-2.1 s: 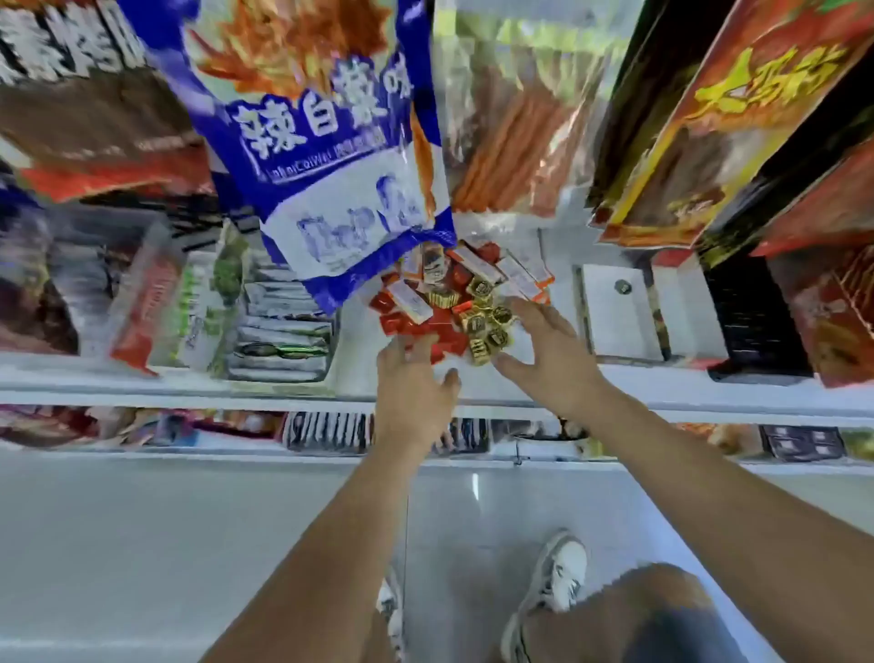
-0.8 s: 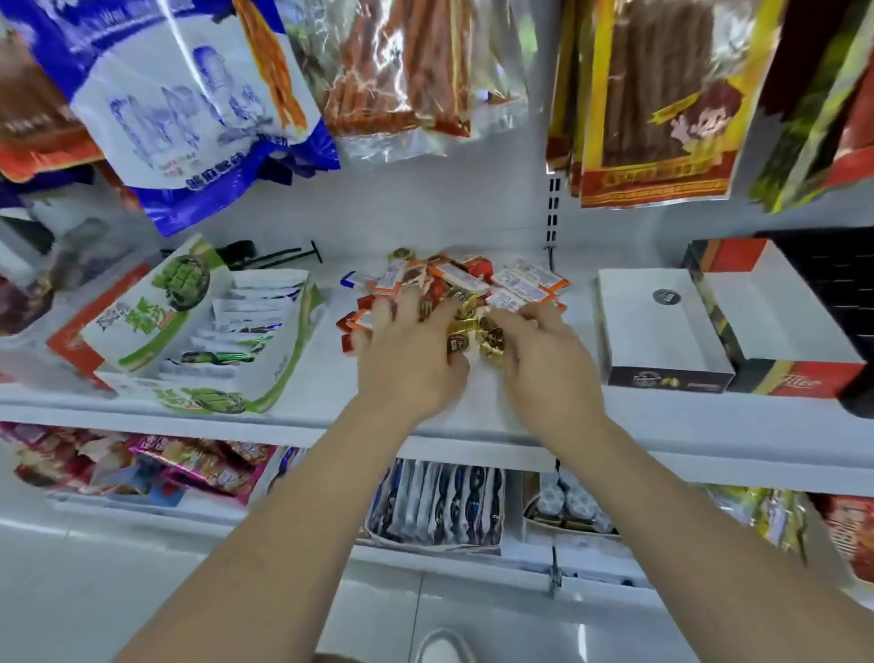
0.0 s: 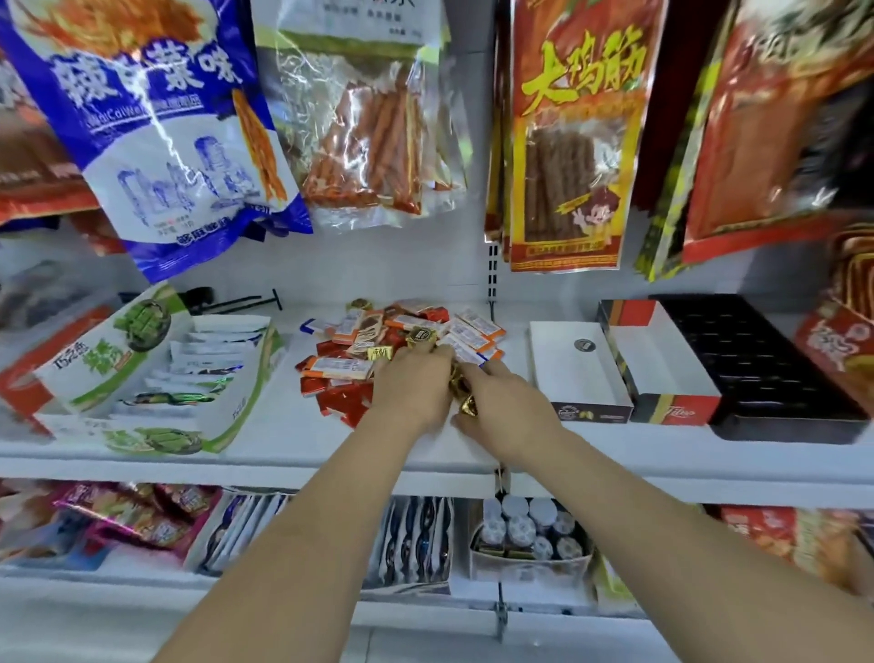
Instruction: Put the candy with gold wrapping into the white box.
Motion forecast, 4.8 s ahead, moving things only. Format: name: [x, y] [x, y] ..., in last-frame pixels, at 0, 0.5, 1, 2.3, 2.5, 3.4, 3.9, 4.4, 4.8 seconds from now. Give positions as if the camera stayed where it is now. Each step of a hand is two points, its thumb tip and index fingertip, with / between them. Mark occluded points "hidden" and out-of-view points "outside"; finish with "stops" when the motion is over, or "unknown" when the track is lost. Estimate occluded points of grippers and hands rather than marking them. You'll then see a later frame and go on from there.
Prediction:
handful of gold candies: [451, 372] [441, 345] [560, 405] [676, 381] [657, 401] [630, 405] stops
handful of gold candies: [467, 399] [516, 359] [635, 390] [672, 377] [666, 378] [638, 383] stops
pair of red square candies: hidden hidden hidden hidden hidden hidden hidden [393, 388] [379, 399]
bunch of white candy bars: [467, 339] [467, 339] [467, 339] [467, 339] [467, 339] [467, 339] [467, 339] [459, 335] [430, 397]
left hand: [440, 386]/[446, 360] [437, 346]/[432, 340] [574, 419]/[553, 393] [669, 375]/[674, 351] [656, 401]/[649, 390] [396, 380]/[381, 331] [422, 367]/[435, 354] [384, 375]/[398, 362] [386, 406]/[384, 366]
right hand: [454, 412]/[459, 361] [498, 369]/[518, 367] [611, 405]/[633, 384] [696, 372]/[646, 347] [675, 359]/[639, 352] [470, 398]/[487, 391] [448, 377]/[462, 334] [463, 365]/[448, 337] [423, 374]/[440, 326]

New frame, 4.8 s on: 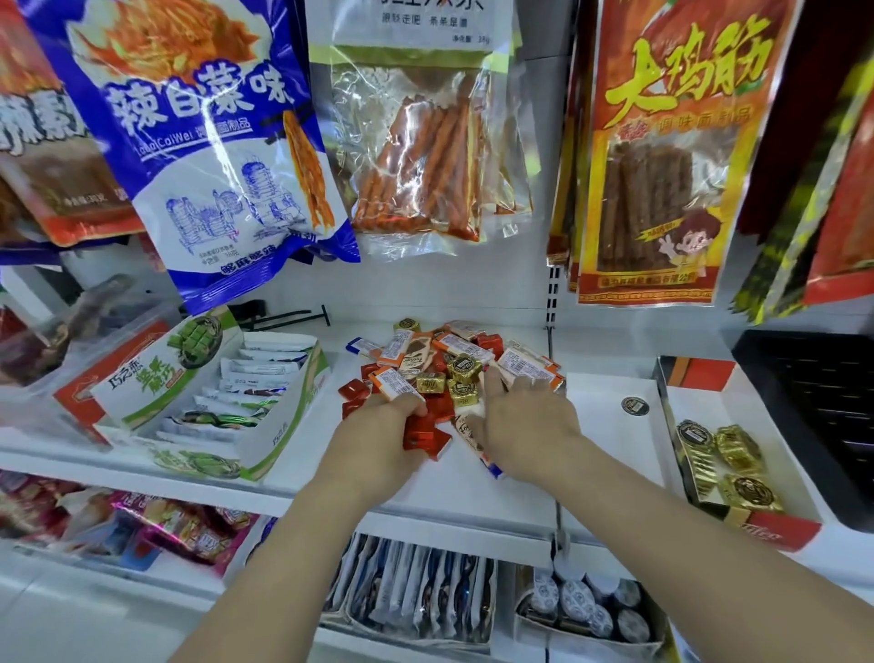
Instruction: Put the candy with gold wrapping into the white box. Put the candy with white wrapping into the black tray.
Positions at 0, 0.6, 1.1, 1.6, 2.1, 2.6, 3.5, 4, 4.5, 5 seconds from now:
pair of red square candies: [423, 437] [444, 437] [454, 417] [622, 451] [591, 459] stops
bunch of white candy bars: [478, 435] [499, 445] [522, 401] [861, 406] outside [845, 407] [795, 395] [786, 396] [777, 397] [777, 397]
left hand: [430, 445]/[430, 400] [451, 445]/[455, 391] [472, 415]/[482, 401] [633, 445]/[653, 444] [864, 576]/outside outside [814, 561]/[798, 431] [708, 445]/[683, 366] [458, 440]/[433, 369] [362, 432]/[364, 433]
right hand: [473, 412]/[493, 357] [510, 432]/[515, 363] [503, 394]/[514, 383] [829, 396]/outside outside [829, 401]/[859, 412] [801, 413]/[818, 367] [708, 370]/[701, 336] [475, 471]/[468, 415] [452, 442]/[434, 419]

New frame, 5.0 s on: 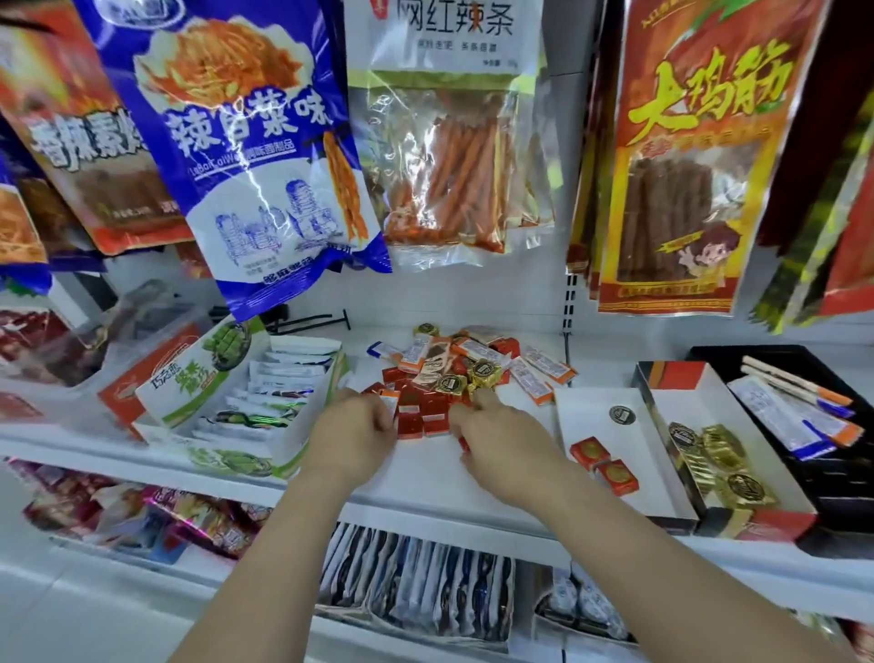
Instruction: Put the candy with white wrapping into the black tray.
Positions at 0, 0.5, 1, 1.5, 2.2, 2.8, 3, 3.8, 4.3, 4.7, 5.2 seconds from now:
white box with dark front: [619, 454] [619, 454] [619, 454] [619, 454] [619, 454] [597, 490] [591, 478] [611, 459] stops
white box with red ends: [720, 451] [720, 451] [720, 451] [720, 451] [720, 451] [720, 451] [720, 451] [707, 449] [659, 456] stops
handful of red square candies: [407, 414] [434, 409] [433, 413] [437, 418] [615, 462] [536, 452] stops
handful of red square candies: [451, 417] [465, 425] [465, 421] [588, 389] [625, 424] [555, 425] [538, 418] stops
handful of gold candies: [472, 380] [472, 380] [472, 380] [472, 380] [472, 380] [472, 380] [472, 380] [486, 385] [613, 353] [686, 398] [641, 400]
left hand: [386, 434]/[389, 435] [447, 436]/[442, 382] [453, 437]/[447, 407] [458, 428]/[457, 410] [629, 475]/[646, 446] [532, 476]/[538, 431] [516, 423]/[504, 397] [476, 392]/[494, 370] [631, 371]/[622, 340] [637, 411]/[666, 355] [570, 376]/[583, 371]
right hand: [474, 445]/[456, 423] [469, 449]/[467, 418] [470, 449]/[470, 418] [569, 397]/[564, 383] [635, 445]/[605, 428] [587, 444]/[568, 433] [558, 434]/[556, 431] [655, 426]/[649, 402] [645, 408]/[617, 388] [669, 417]/[652, 371] [650, 414]/[626, 391]

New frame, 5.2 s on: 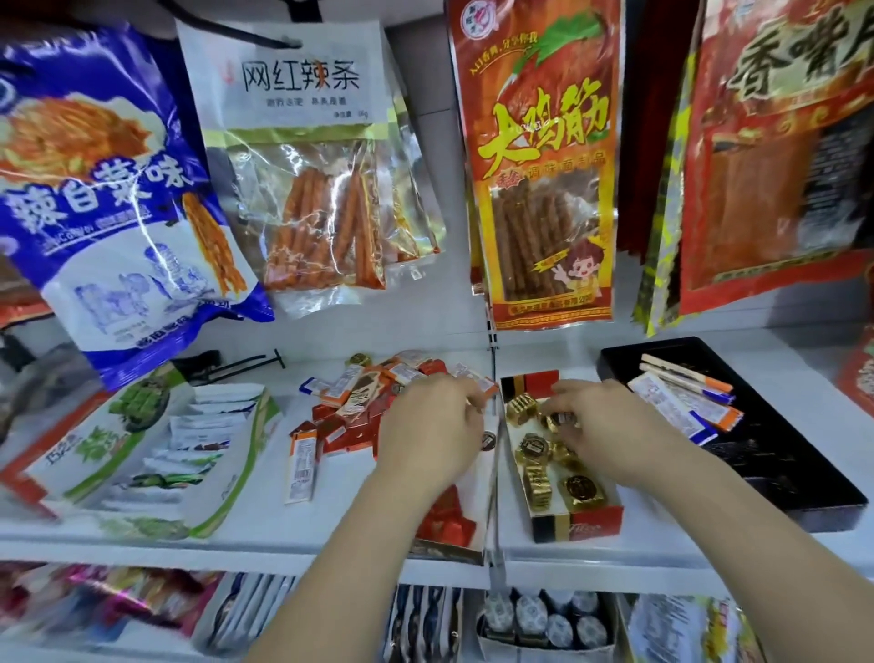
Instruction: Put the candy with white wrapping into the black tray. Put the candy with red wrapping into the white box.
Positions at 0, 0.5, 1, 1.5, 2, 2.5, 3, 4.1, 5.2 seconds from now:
white box with dark front: [457, 506] [457, 492] [470, 484] [470, 484] [470, 484] [470, 484] [470, 484] [470, 484] [474, 497]
white box with red ends: [557, 461] [559, 451] [582, 429] stops
handful of gold candies: [535, 413] [557, 391] stops
bunch of white and orange candy bars: [464, 388] [464, 388] [456, 382] [451, 384] [460, 369] [487, 364] [735, 393] [741, 446] [718, 444]
bunch of white and brown candy bars: [409, 378] [409, 378] [406, 371] [415, 376] [421, 361] [446, 381] [680, 409] [714, 458] [680, 452]
bunch of white and orange candy bars: [302, 465] [302, 465] [302, 465] [302, 465] [302, 465] [302, 465] [302, 465] [302, 465] [308, 445]
left hand: [471, 397]/[487, 389] [434, 473]/[430, 439] [401, 393]/[425, 369] [414, 372]/[434, 369] [404, 365]/[423, 358] [454, 350]/[461, 349] [660, 359]/[654, 346] [763, 501]/[729, 404] [344, 455]/[337, 426]
right hand: [553, 423]/[534, 403] [520, 451]/[522, 401] [449, 387]/[462, 367] [453, 402]/[465, 390] [471, 381]/[472, 371] [471, 374]/[463, 357] [712, 392]/[696, 366] [726, 447]/[733, 417] [434, 473]/[425, 441]

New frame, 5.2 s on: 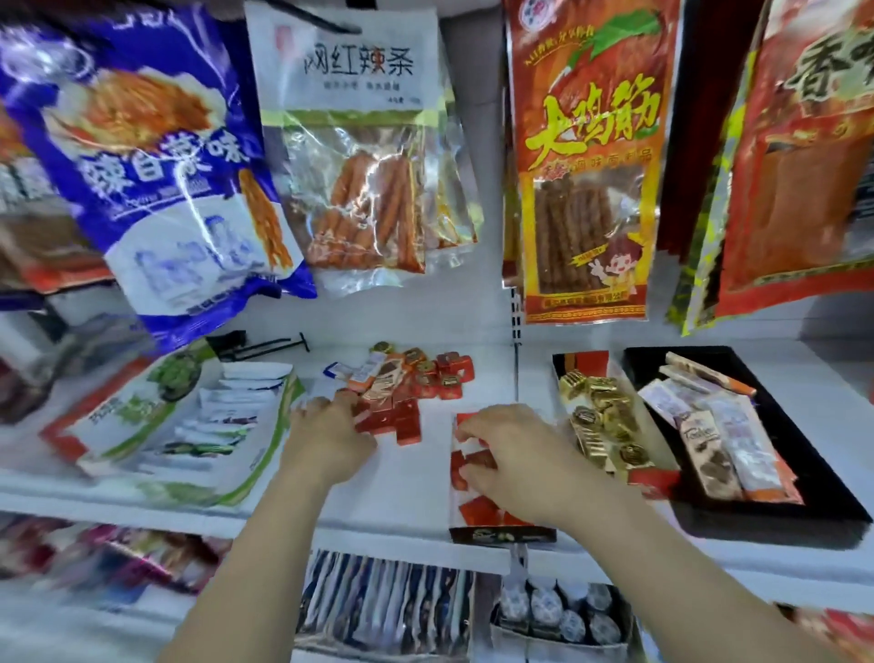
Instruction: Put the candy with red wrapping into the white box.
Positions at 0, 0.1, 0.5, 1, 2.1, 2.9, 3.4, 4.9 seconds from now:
bunch of white and orange candy bars: [334, 425] [335, 424] [338, 375] [393, 374] [439, 378] [424, 378] [459, 391] [734, 386]
white candy bar with colored ends: [345, 373] [345, 373] [345, 373] [345, 373] [375, 362] [385, 354] [431, 365] [708, 365]
left hand: [371, 436]/[363, 409] [352, 449]/[329, 412] [331, 394]/[325, 381] [392, 386]/[370, 383] [368, 351]/[364, 353] [369, 358]/[381, 348] [429, 370]/[444, 366] [711, 381]/[691, 344]
right hand: [462, 458]/[453, 426] [453, 467]/[446, 424] [448, 433]/[450, 397] [429, 396]/[419, 373] [432, 363]/[434, 371] [416, 381]/[417, 366] [452, 372]/[442, 377] [782, 417]/[755, 411]

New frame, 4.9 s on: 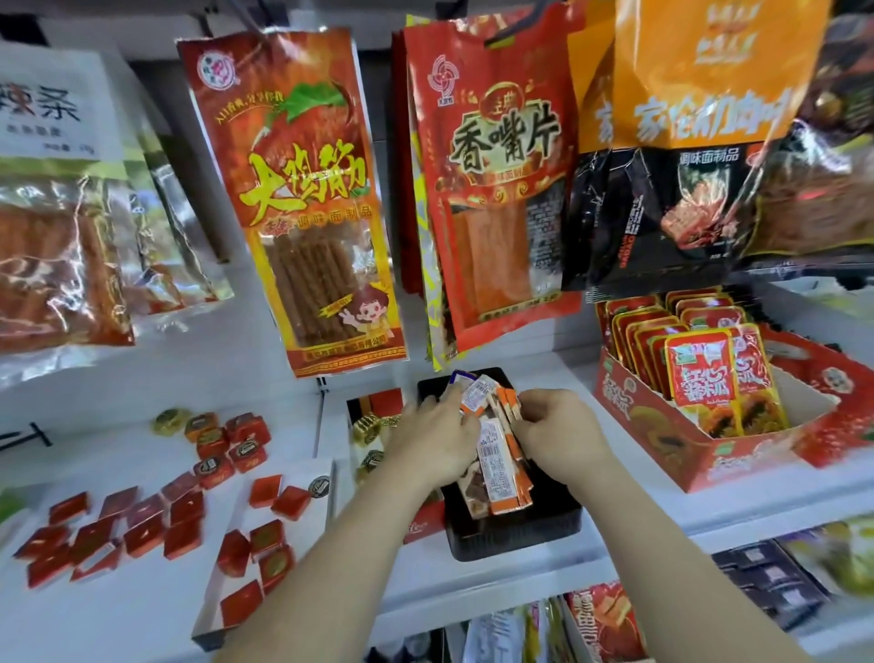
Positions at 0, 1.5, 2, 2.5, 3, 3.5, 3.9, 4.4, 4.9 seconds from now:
white box with dark front: [266, 547] [258, 560] [227, 556] [229, 560] [237, 563] [237, 563] [237, 563] [237, 563] [170, 590]
white candy bar with colored ends: [472, 390] [448, 395] stops
handful of red square candies: [116, 540] [116, 540] [172, 527] [167, 547] [99, 579] [102, 558] [220, 573] [213, 586] [161, 617]
handful of red square candies: [180, 526] [180, 526] [167, 538] [153, 551] [139, 564] [144, 507] [238, 507] [249, 520] [181, 539]
left hand: [469, 407]/[457, 373] [279, 556]/[235, 522] [179, 546]/[190, 470] [163, 572]/[182, 508] [97, 597]/[125, 547] [121, 562]/[118, 561] [216, 579]/[243, 525] [204, 570]/[239, 538] [80, 572]/[99, 513]
right hand: [520, 429]/[500, 429] [257, 638]/[259, 554] [250, 607]/[264, 566] [204, 578]/[234, 545] [164, 579]/[138, 523] [106, 547]/[116, 493] [227, 551]/[216, 508] [252, 540]/[221, 499] [173, 573]/[168, 509]

